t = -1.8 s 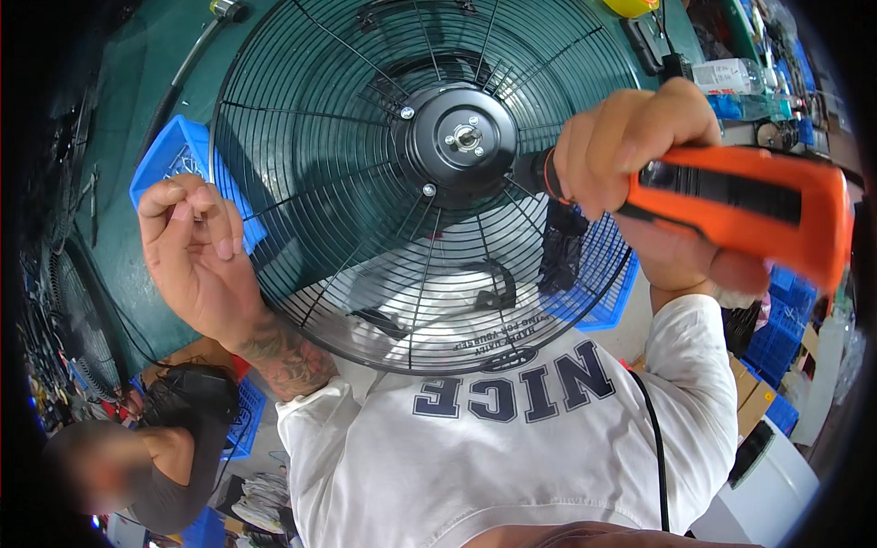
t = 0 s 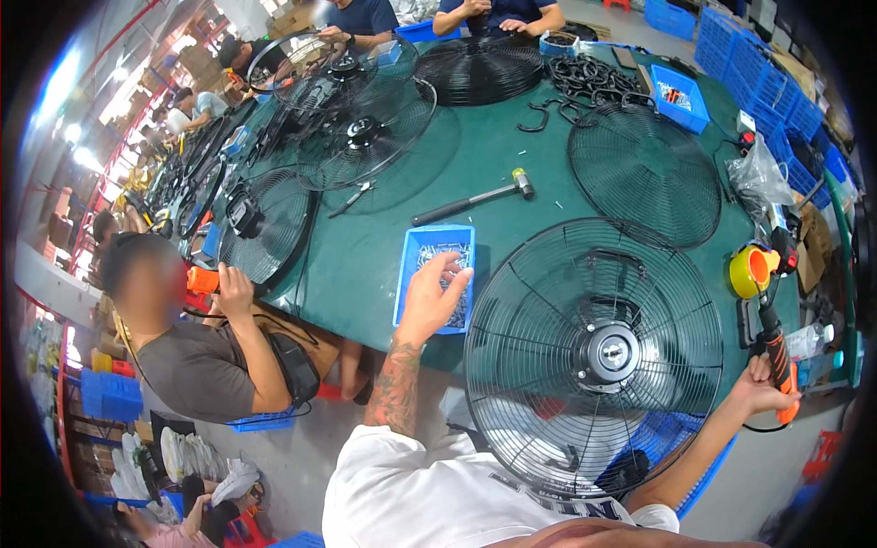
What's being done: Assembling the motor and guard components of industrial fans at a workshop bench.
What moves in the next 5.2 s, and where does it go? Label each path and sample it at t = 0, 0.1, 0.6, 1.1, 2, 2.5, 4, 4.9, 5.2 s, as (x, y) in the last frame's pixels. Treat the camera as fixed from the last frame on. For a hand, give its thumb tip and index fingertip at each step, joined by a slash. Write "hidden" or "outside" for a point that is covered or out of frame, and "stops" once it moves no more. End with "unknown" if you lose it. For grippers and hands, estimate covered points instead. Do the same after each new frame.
orange and black electric screwdriver: (777, 356) (766, 358) (729, 352) stops
black wire fan guard with motor: (610, 353) (610, 353) (610, 354) (609, 359) (601, 356) (605, 345) (600, 358) (584, 354) (583, 361)
left hand: (467, 273)/(456, 257) (471, 274)/(460, 257) (483, 280)/(470, 265) (481, 284)/(471, 270) (528, 295)/(509, 243) (509, 304)/(489, 269) (459, 298)/(531, 303) (470, 305)/(525, 303) (459, 306)/(528, 309)
right hand: (796, 394)/(780, 363) (785, 386)/(769, 362) (748, 357)/(732, 342) (737, 356)/(716, 343) (735, 361)/(708, 342) (738, 370)/(705, 335) (722, 365)/(709, 339) (714, 359)/(702, 336) (717, 354)/(702, 335)

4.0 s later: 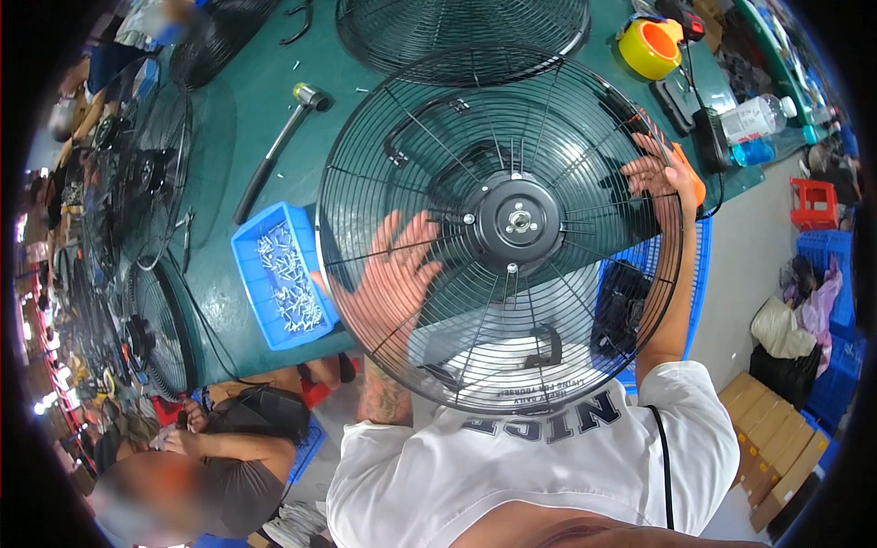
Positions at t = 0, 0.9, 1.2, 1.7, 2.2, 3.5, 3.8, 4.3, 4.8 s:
black wire fan guard with motor: (515, 222) (494, 224) (497, 233) (494, 222) (525, 222) (513, 210) (507, 209) (508, 215) (478, 223)
left hand: (317, 269)/(395, 215) (332, 268)/(390, 218) (323, 277)/(395, 225) (325, 281)/(388, 219) (337, 297)/(413, 222) (319, 303)/(378, 255) (339, 294)/(382, 257) (341, 300)/(387, 264) (324, 324)/(391, 272)
right hand: (670, 166)/(635, 136) (657, 161)/(625, 137) (656, 154)/(625, 137) (651, 152)/(628, 125) (663, 150)/(641, 128) (670, 135)/(637, 129) (666, 136)/(631, 133) (666, 143)/(631, 139) (660, 147)/(625, 143)

